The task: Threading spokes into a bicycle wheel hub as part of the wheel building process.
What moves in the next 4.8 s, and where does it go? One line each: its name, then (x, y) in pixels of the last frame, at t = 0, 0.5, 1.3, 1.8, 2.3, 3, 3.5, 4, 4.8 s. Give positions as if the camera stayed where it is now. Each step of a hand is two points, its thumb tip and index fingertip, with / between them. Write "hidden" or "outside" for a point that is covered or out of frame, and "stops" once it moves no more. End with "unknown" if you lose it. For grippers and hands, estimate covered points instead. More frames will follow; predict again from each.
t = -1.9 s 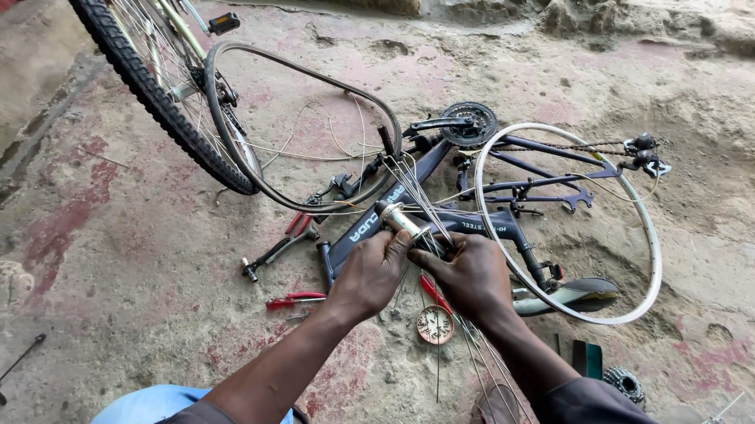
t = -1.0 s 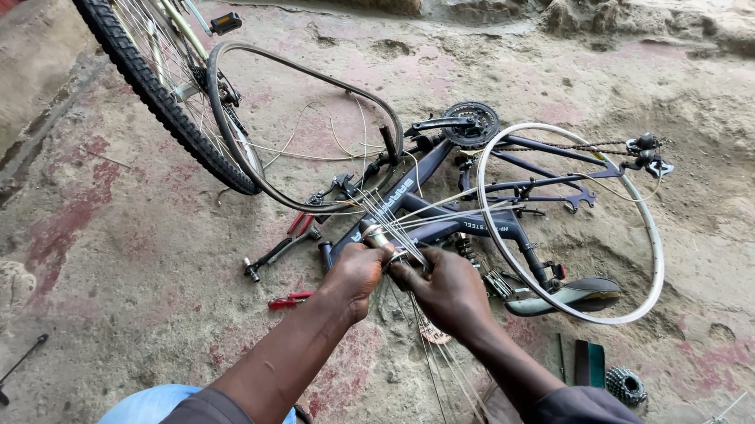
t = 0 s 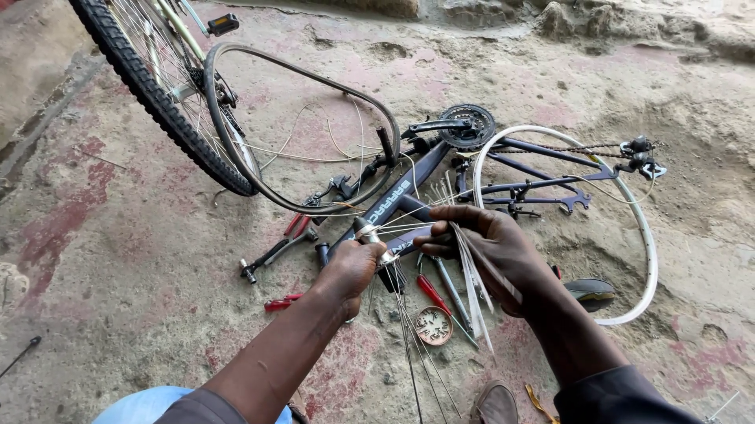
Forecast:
silver bicycle wheel hub: (377, 247) (377, 247) (362, 229) (353, 221) (360, 223) (362, 226) (380, 236) (382, 240) (364, 234)
bundle of metal spokes: (465, 253) (447, 227) (451, 230) (431, 254) (429, 256) (429, 257) (415, 257) (419, 252) (436, 253)
left hand: (390, 248)/(387, 252) (390, 249)/(385, 252) (360, 231)/(362, 231) (351, 226)/(349, 222) (358, 224)/(369, 222) (359, 225)/(371, 225) (385, 233)/(377, 244) (386, 233)/(382, 249) (369, 230)/(365, 245)
right hand: (449, 232)/(430, 217) (439, 232)/(433, 218) (458, 241)/(453, 240) (430, 260)/(425, 270) (427, 262)/(425, 273) (427, 263)/(425, 274) (410, 263)/(407, 267) (414, 259)/(411, 269) (433, 258)/(430, 267)

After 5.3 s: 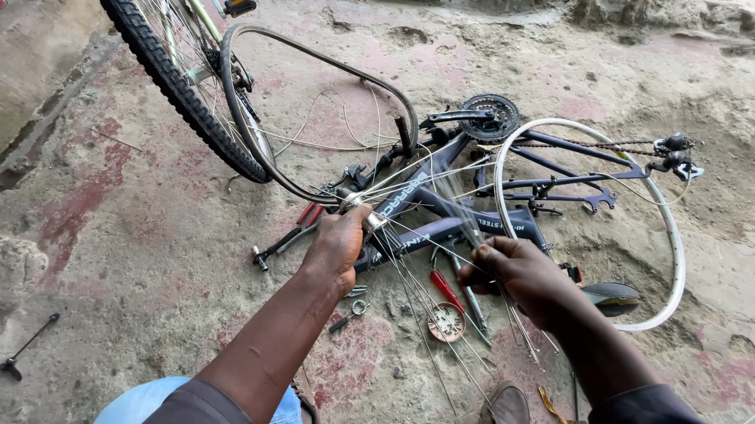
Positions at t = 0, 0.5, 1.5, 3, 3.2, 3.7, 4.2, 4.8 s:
silver bicycle wheel hub: (367, 213) (362, 212) (410, 246) (420, 238) (424, 239) (426, 238) (410, 233) (386, 205)
bundle of metal spokes: (480, 245) (507, 243) (463, 253) (449, 270) (447, 271) (458, 258) (432, 251) (452, 240)
left hand: (371, 208)/(370, 224) (364, 199)/(361, 215) (408, 247)/(410, 258) (416, 231)/(436, 232) (412, 236)/(438, 233) (422, 252)/(416, 244) (404, 230)/(419, 227) (391, 200)/(382, 198)
right hand: (475, 248)/(469, 258) (495, 236)/(492, 252) (435, 271)/(441, 277) (428, 274)/(427, 287) (417, 275)/(415, 270) (433, 265)/(429, 270) (422, 258)/(420, 279) (459, 252)/(449, 258)

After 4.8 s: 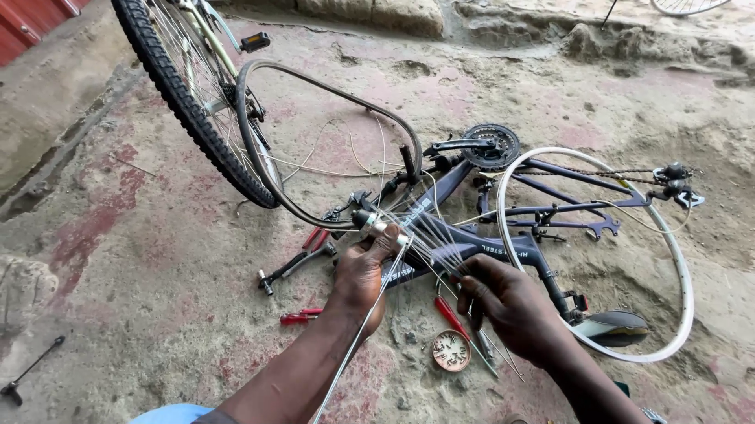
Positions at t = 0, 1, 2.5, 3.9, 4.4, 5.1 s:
silver bicycle wheel hub: (390, 233) (389, 234) (386, 233) (380, 230) (434, 285) (451, 327)
bundle of metal spokes: (455, 269) (453, 278) (472, 260) (484, 263) (462, 272) (475, 267)
left hand: (396, 229)/(387, 226) (393, 223)/(395, 231) (362, 228)/(385, 225) (367, 228)/(380, 234) (437, 268)/(435, 297) (475, 313)/(463, 339)
right hand: (462, 281)/(452, 286) (456, 289)/(452, 300) (476, 276)/(477, 296) (479, 278)/(469, 275) (460, 279)/(465, 287) (440, 278)/(443, 271)

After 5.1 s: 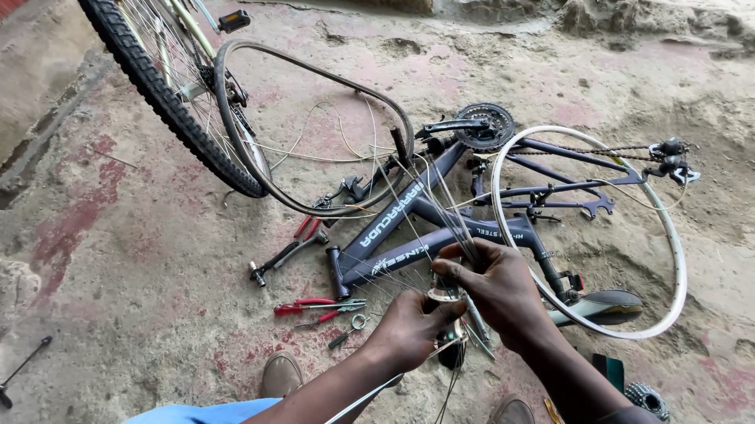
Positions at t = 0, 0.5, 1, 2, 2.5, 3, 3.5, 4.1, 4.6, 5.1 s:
silver bicycle wheel hub: (446, 316) (454, 334) (412, 272) (399, 266) (391, 254) (382, 240) (366, 225) stops
bundle of metal spokes: (470, 253) (522, 226) (477, 249) (498, 266) (431, 281) (439, 265) (458, 264) (457, 264) (455, 265) (436, 282)
left hand: (470, 300)/(459, 328) (470, 340)/(468, 343) (408, 269)/(418, 282) (396, 257)/(398, 269) (398, 248)/(398, 254) (377, 243)/(381, 241) (361, 227)/(367, 230) (369, 227)/(373, 231) (369, 227)/(372, 231) (360, 228)/(365, 237)
right hand: (433, 266)/(436, 258) (496, 220)/(498, 237) (463, 254)/(455, 274) (505, 256)/(485, 244) (432, 280)/(414, 289) (440, 282)/(427, 291) (463, 275)/(460, 293) (460, 275)/(458, 293) (460, 275)/(453, 290) (437, 288)/(423, 301)

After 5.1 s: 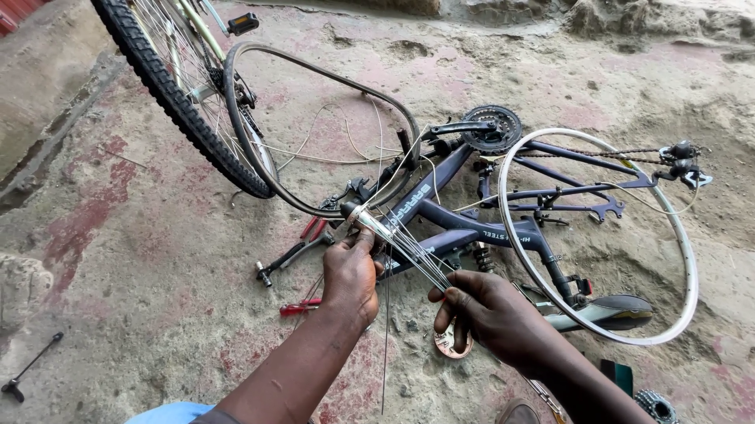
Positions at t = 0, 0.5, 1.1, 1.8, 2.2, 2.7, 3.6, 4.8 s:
silver bicycle wheel hub: (374, 226) (397, 240) (403, 248) (409, 262) (391, 248) (368, 228) (407, 263) (454, 329)
bundle of metal spokes: (444, 284) (439, 276) (441, 276) (447, 272) (462, 267) (476, 267) (446, 285) (469, 279)
left hand: (367, 230)/(373, 238) (381, 229)/(391, 248) (400, 238)/(403, 257) (411, 251)/(410, 265) (390, 238)/(390, 249) (368, 220)/(367, 233) (400, 247)/(409, 272) (458, 328)/(454, 349)
right hand: (444, 290)/(430, 303) (440, 286)/(431, 296) (444, 284)/(437, 296) (442, 280)/(443, 297) (461, 279)/(463, 287) (479, 277)/(470, 287) (428, 293)/(431, 299) (440, 283)/(444, 287)

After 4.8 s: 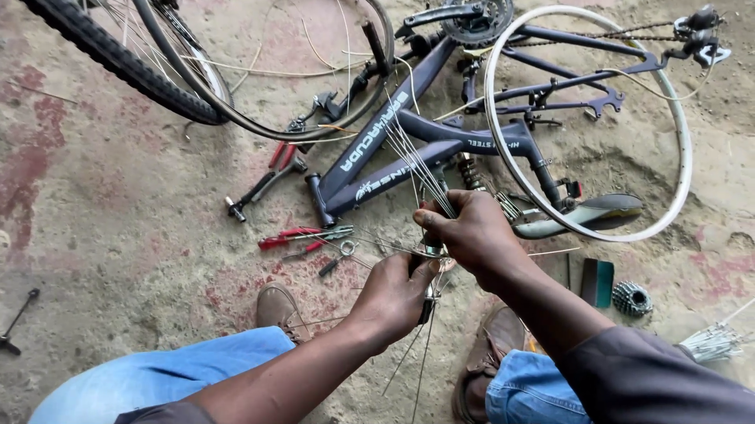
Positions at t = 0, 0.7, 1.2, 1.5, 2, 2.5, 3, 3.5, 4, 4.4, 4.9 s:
silver bicycle wheel hub: (429, 261) (423, 289) (426, 291) (430, 298) (425, 288) (430, 286) (427, 301) (412, 272) (411, 271) (417, 280) (410, 263)
bundle of metal spokes: (446, 206) (492, 195) (496, 193) (489, 191) (464, 210) (449, 223) (416, 237) (459, 221) (478, 224) (431, 197) (455, 220)
left hand: (433, 260)/(430, 282) (429, 297)/(426, 305) (433, 294)/(431, 307) (435, 297)/(425, 327) (427, 280)/(435, 300) (433, 285)/(430, 312) (435, 295)/(432, 322) (413, 269)/(419, 286) (414, 268)/(419, 292) (424, 270)/(426, 295) (425, 271)/(423, 291)
right hand: (413, 213)/(418, 217) (461, 193)/(466, 204) (467, 190)/(467, 200) (462, 189)/(460, 196) (436, 216)/(436, 227) (418, 231)/(423, 235) (392, 244)/(400, 241) (439, 237)/(443, 237) (456, 247)/(451, 237) (423, 201)/(424, 193) (447, 235)/(443, 233)

